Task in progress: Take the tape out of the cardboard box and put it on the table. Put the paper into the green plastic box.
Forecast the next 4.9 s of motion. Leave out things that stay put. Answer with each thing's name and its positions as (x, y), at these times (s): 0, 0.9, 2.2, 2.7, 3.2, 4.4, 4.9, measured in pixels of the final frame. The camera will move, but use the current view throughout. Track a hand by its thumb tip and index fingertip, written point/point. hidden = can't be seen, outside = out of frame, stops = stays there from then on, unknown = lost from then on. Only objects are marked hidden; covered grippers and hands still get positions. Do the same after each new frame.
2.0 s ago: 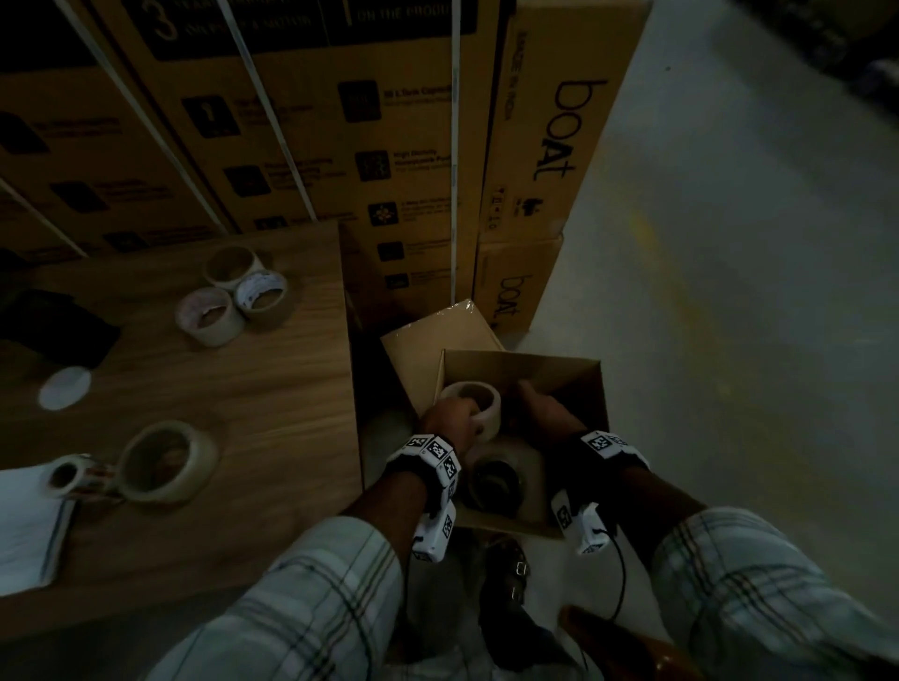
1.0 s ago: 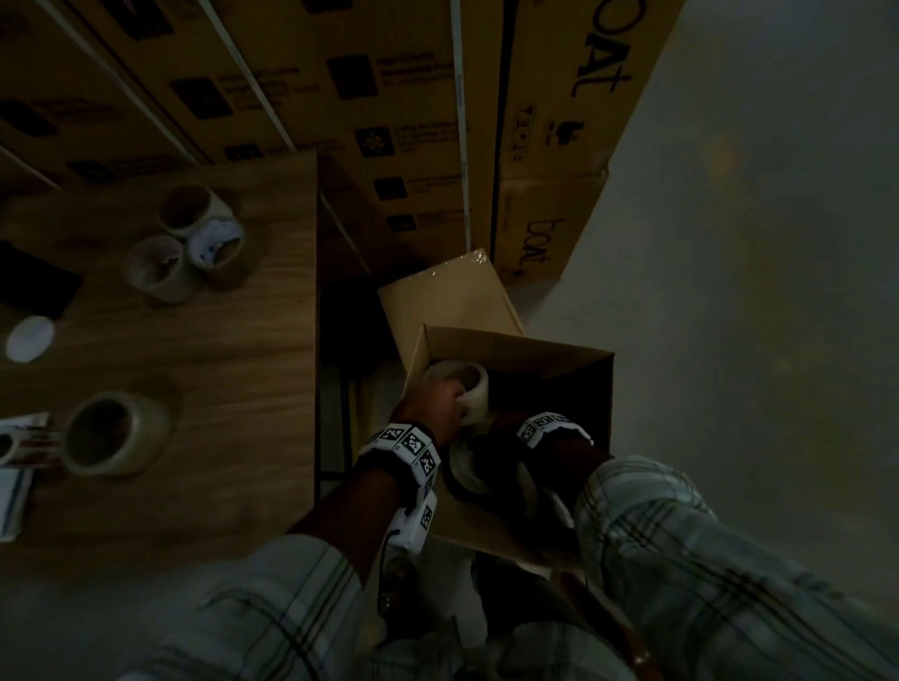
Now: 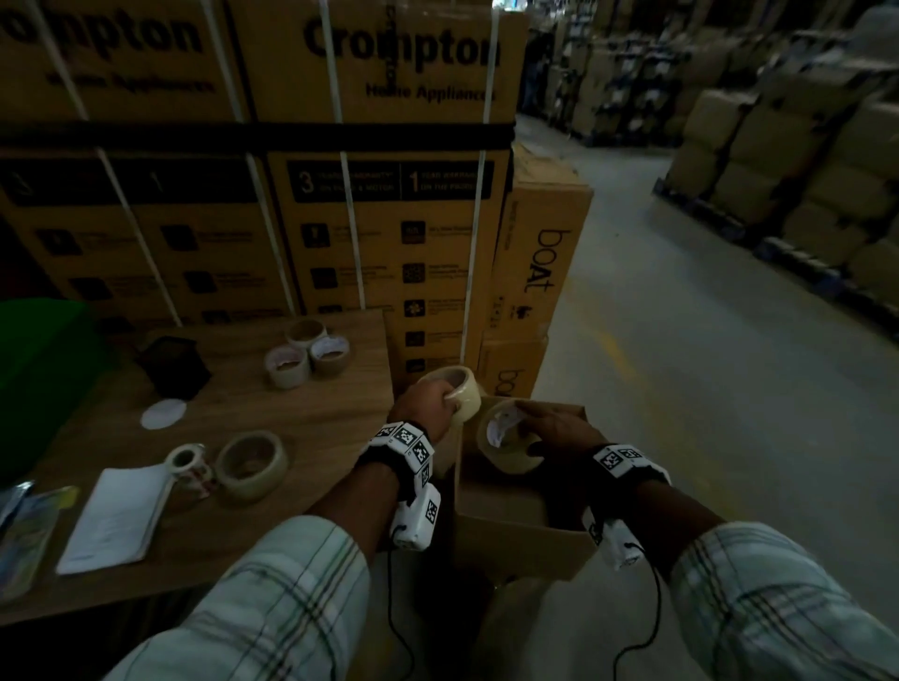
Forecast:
clear tape roll with brown core: (452, 392) (298, 483) (293, 496) stops
wide clear tape roll with printed white core: (508, 435) (348, 437) (334, 431) stops
clear tape roll with brown core: (250, 465) (250, 465) (251, 458) (271, 448) stops
left hand: (456, 398)/(456, 400) (293, 496)/(296, 485) (272, 475)/(269, 457) (273, 467)/(279, 445) (228, 481)/(238, 480) outside/(22, 540) (71, 539)/(80, 538)
right hand: (528, 445)/(519, 420) (353, 439)/(363, 429) (318, 469)/(324, 444) (323, 464)/(327, 439) (271, 487)/(280, 492) (58, 538)/(81, 530) (122, 525)/(145, 497)

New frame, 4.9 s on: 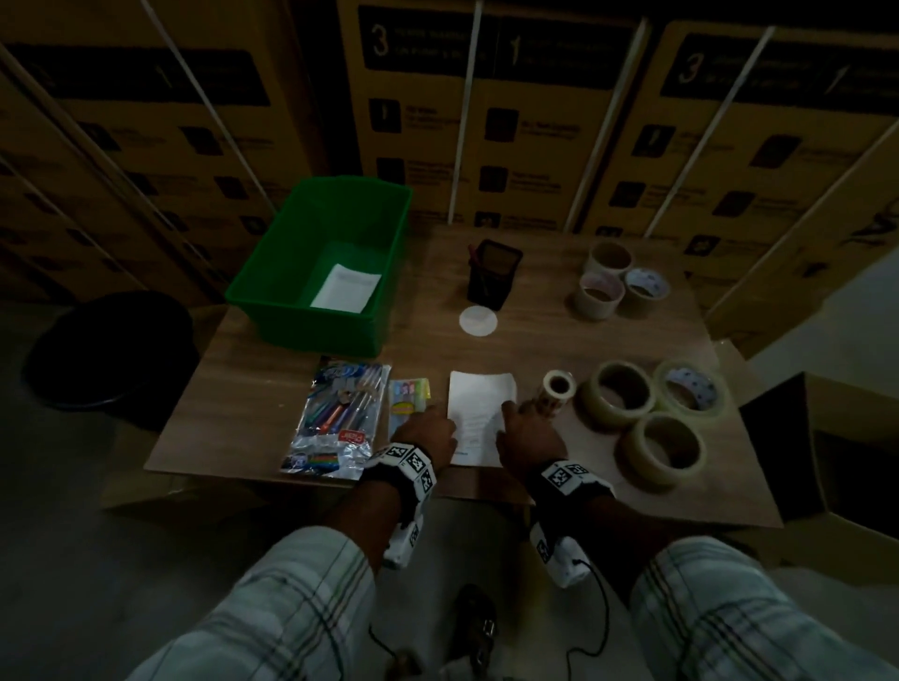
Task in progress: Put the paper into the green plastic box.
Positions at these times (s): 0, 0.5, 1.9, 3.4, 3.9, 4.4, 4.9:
stack of white paper: (480, 416) (478, 415) (454, 331) (340, 249) (335, 275) (342, 293) (347, 290)
left hand: (453, 433)/(447, 431) (454, 432)/(446, 431) (428, 351)/(422, 334) (307, 255)/(316, 251) (301, 265)/(299, 267) (314, 292)/(317, 291) (316, 263)/(330, 262)
right hand: (499, 433)/(506, 409) (498, 430)/(513, 387) (475, 354)/(477, 341) (344, 250)/(356, 249) (354, 276)/(375, 268) (358, 276)/(369, 276) (355, 273)/(350, 272)

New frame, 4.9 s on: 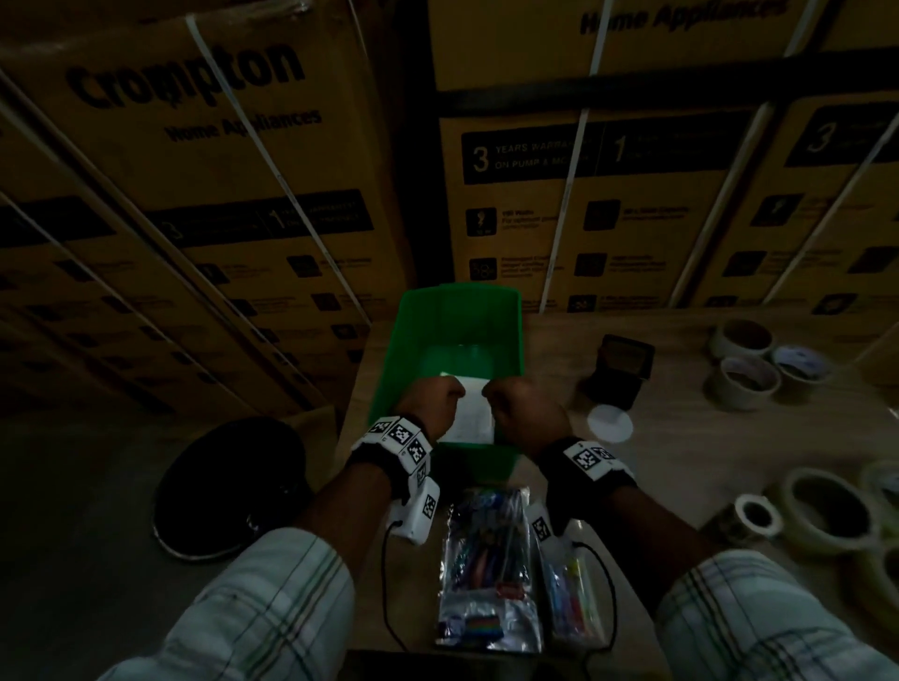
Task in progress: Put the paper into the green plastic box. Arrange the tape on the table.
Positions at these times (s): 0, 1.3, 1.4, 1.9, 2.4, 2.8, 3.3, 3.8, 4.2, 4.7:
brown tape roll with printed white core: (799, 371) (799, 371) (799, 371) (799, 371) (799, 371) (799, 371) (799, 371) (799, 371) (817, 361) (800, 365)
small red and white label roll: (747, 521) (746, 520) (744, 519) (724, 519) (748, 495) (816, 408) (847, 385) (832, 378) (851, 377) (851, 377)
left hand: (450, 392)/(459, 386) (707, 512)/(707, 516) (720, 498)/(715, 500) (701, 481)/(694, 486) (705, 461)/(703, 460) (773, 416)/(772, 419) (828, 398)/(825, 402) (813, 399)/(806, 403) (790, 391)/(780, 366) (797, 396)/(771, 369)
right hand: (496, 402)/(487, 397) (779, 538)/(772, 504) (774, 537)/(767, 484) (745, 547)/(713, 481) (765, 510)/(754, 467) (836, 424)/(823, 376) (882, 390)/(869, 360) (869, 395)/(857, 349) (848, 375)/(824, 355) (819, 384)/(797, 352)

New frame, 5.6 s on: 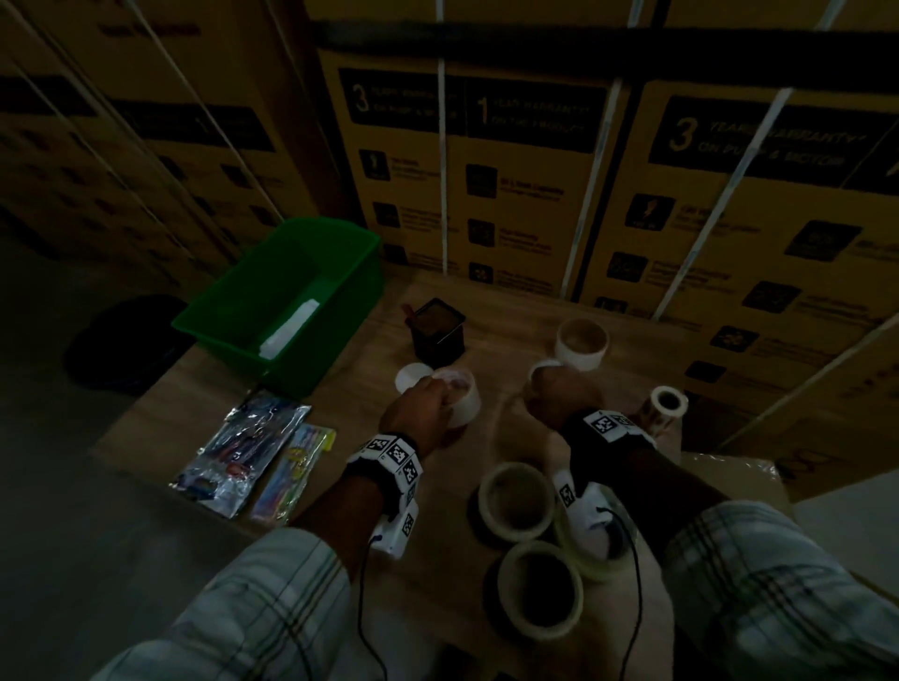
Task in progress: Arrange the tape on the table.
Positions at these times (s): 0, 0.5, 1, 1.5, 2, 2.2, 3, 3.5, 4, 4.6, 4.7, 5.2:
clear tape roll with brown core: (514, 503) (514, 503) (514, 503) (514, 503) (514, 503) (514, 503) (514, 503) (514, 503) (514, 503) (517, 499) (518, 497) (523, 458)
thin pinkish tape roll: (454, 397) (352, 483) (359, 517) hidden hidden hidden (354, 516) stops
brown tape roll with printed white core: (545, 382) (400, 427) (405, 468) hidden hidden hidden (409, 472) stops
thin whitish tape roll with brown core: (580, 344) (580, 344) (580, 344) (580, 344) (580, 341) (580, 340) (364, 429) (371, 440) (363, 438) stops
left hand: (443, 406)/(442, 390) (336, 499)/(354, 466) (330, 541)/(354, 516) (417, 444)/(425, 440) (484, 400)/(484, 405) (479, 400)/(480, 403) (336, 426)/(335, 425) (350, 461)/(359, 456) (453, 477)/(462, 472) (515, 546)/(520, 527) (514, 532)/(520, 516) (523, 516)/(528, 464)
right hand: (532, 388)/(540, 386) (381, 449)/(394, 432) (391, 494)/(394, 466) (492, 393)/(497, 386) (564, 364)/(563, 346) (568, 367)/(569, 358) (363, 450)/(365, 443) (372, 462)/(378, 456) (498, 480)/(496, 464) (588, 537)/(575, 516) (601, 546)/(582, 523) (607, 587)/(594, 543)

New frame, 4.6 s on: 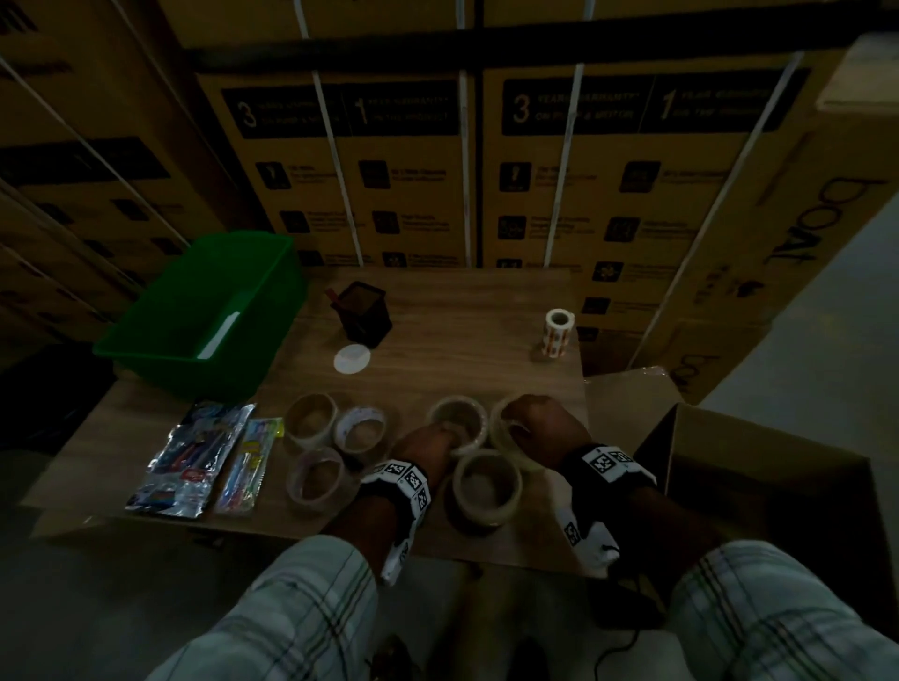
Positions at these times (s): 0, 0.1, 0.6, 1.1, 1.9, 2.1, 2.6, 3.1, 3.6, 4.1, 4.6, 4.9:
clear tape roll with brown core: (486, 487) (486, 487) (486, 487) (486, 487) (486, 487) (486, 487) (486, 487) (486, 487) (483, 485) (482, 448) (472, 353) (468, 348)
wide clear tape roll with printed white core: (518, 425) (520, 425) (521, 427) (505, 396) (504, 312) (511, 314) (502, 306) stops
clear tape roll with brown core: (457, 424) (457, 423) (452, 386) (448, 366) (443, 317) (454, 318) (447, 307) stops
left hand: (460, 457)/(464, 445) (457, 446)/(461, 436) (461, 428)/(457, 389) (450, 394)/(452, 368) (433, 323)/(441, 317) (438, 335)/(453, 320) (434, 328)/(450, 312) (449, 414)/(459, 406) (460, 478)/(461, 486) (442, 448)/(440, 448) (425, 353)/(430, 350) (428, 340)/(430, 344)
right hand: (514, 429)/(502, 420) (525, 433)/(509, 423) (538, 465)/(523, 439) (522, 398)/(496, 373) (485, 315)/(486, 300) (489, 316)/(494, 309) (478, 324)/(478, 315) (486, 426)/(483, 413) (482, 520)/(473, 477) (477, 484)/(475, 452) (459, 377)/(460, 355) (458, 363)/(462, 341)

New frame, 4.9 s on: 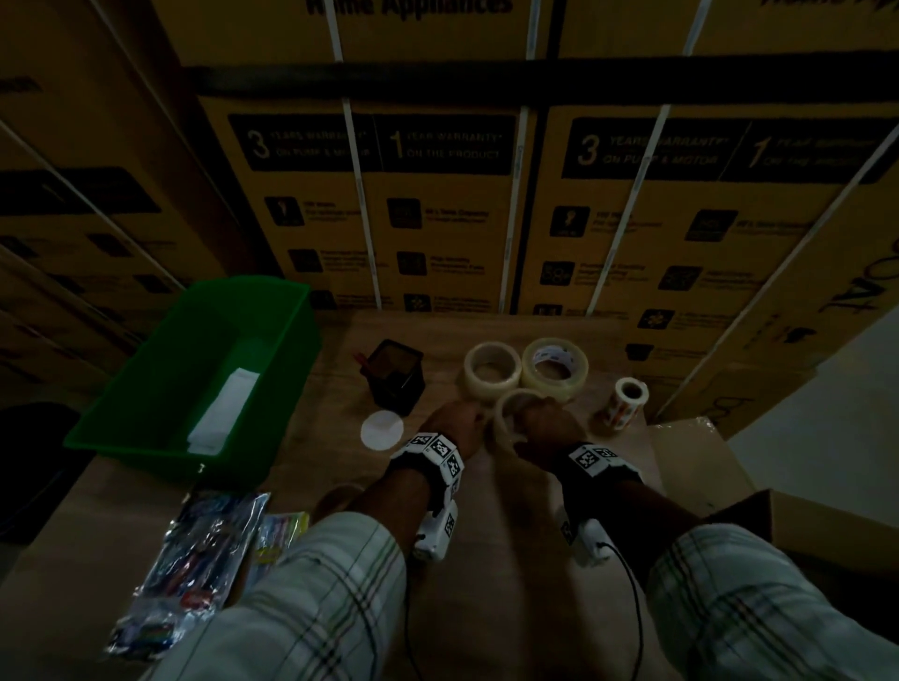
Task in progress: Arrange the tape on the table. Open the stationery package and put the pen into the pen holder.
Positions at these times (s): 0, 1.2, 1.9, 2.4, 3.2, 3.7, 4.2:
narrow yellow stationery package: (277, 542) (277, 542) (277, 542) (277, 542) (301, 525) (296, 524) (279, 520)
left hand: (481, 418)/(480, 419) (506, 404)/(510, 386) (389, 557)/(385, 542) (275, 595)/(273, 594) (273, 573)/(266, 540) (276, 558)/(264, 531) (267, 554)/(238, 506)
right hand: (517, 444)/(516, 414) (543, 403)/(542, 379) (447, 570)/(435, 552) (333, 602)/(325, 596) (279, 561)/(301, 554) (324, 566)/(323, 565) (276, 575)/(290, 568)

